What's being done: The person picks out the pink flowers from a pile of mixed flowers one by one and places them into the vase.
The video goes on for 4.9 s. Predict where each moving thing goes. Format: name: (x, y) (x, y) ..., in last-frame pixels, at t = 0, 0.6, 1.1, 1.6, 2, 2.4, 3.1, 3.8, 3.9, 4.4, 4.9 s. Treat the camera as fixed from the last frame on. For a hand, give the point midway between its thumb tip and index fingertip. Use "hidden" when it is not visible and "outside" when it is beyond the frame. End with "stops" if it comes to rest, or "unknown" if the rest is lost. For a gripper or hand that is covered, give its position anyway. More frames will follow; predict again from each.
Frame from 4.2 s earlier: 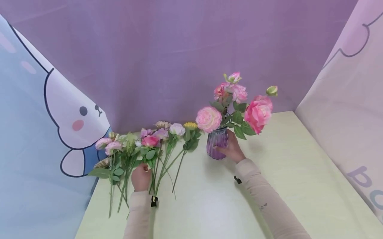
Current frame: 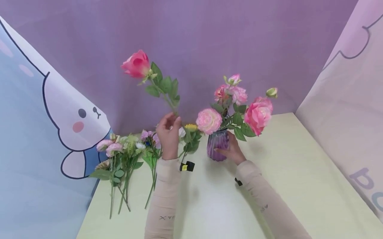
deep pink rose: (141, 70) (138, 52) (137, 42) (152, 50) (165, 59) (175, 67) (182, 72) (183, 72) (183, 73) (195, 85) (201, 96)
left hand: (177, 116) (181, 101) (185, 91) (192, 96) (198, 102) (201, 110) (203, 112) (200, 104) (201, 105) (205, 113) (205, 117)

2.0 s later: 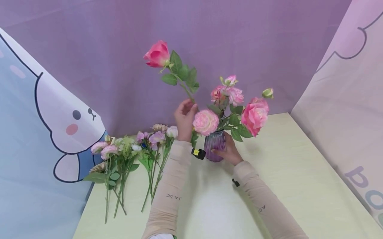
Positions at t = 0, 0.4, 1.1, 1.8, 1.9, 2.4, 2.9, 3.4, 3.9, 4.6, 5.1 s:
deep pink rose: (161, 59) (172, 68) (179, 73) (180, 73) (179, 74) (191, 86) (197, 96) (193, 98) stops
left hand: (194, 103) (197, 111) (199, 113) (196, 105) (198, 106) (201, 114) (202, 118) (199, 121) (185, 129) (148, 154) (147, 169)

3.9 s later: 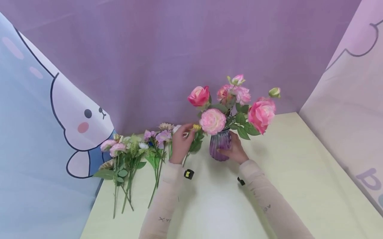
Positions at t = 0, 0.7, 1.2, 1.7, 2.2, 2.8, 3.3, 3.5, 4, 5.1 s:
pale pink rose: (177, 129) (177, 129) (177, 129) (177, 129) (179, 132) (170, 121) (164, 96) (158, 87) (131, 73) (137, 75)
left hand: (192, 128) (156, 152) (154, 167) (164, 170) (167, 168) (168, 162) (179, 146) (180, 139) (180, 122) (192, 107)

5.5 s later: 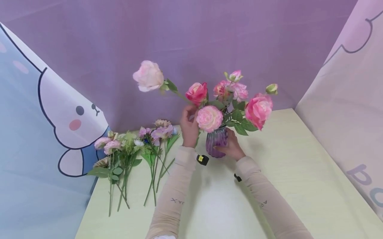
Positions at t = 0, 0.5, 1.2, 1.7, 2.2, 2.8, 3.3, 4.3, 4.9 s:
pale pink rose: (150, 77) (177, 73) (172, 79) (174, 80) (189, 97) (191, 102) stops
left hand: (196, 109) (203, 113) (201, 108) (196, 105) (203, 115) (193, 125) (161, 138) (107, 173) (107, 183)

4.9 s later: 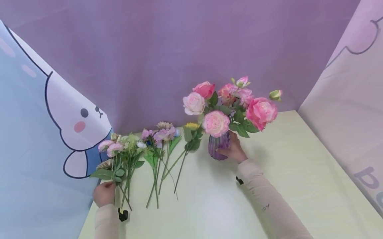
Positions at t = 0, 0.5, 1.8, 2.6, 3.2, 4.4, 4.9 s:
pink peony stem with two blooms and a bud: (113, 149) (113, 150) (101, 135) (126, 110) (141, 94) (149, 68) (176, 66)
left hand: (110, 184) (114, 186) (112, 178) (145, 156) (169, 141) (197, 107) (206, 108)

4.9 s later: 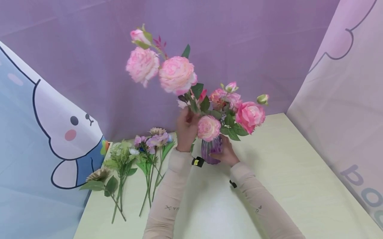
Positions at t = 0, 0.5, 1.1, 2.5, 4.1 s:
pink peony stem with two blooms and a bud: (166, 72) (177, 74) (178, 89) (172, 125) (183, 122)
left hand: (197, 112) (200, 114) (199, 123) (198, 130) (197, 127)

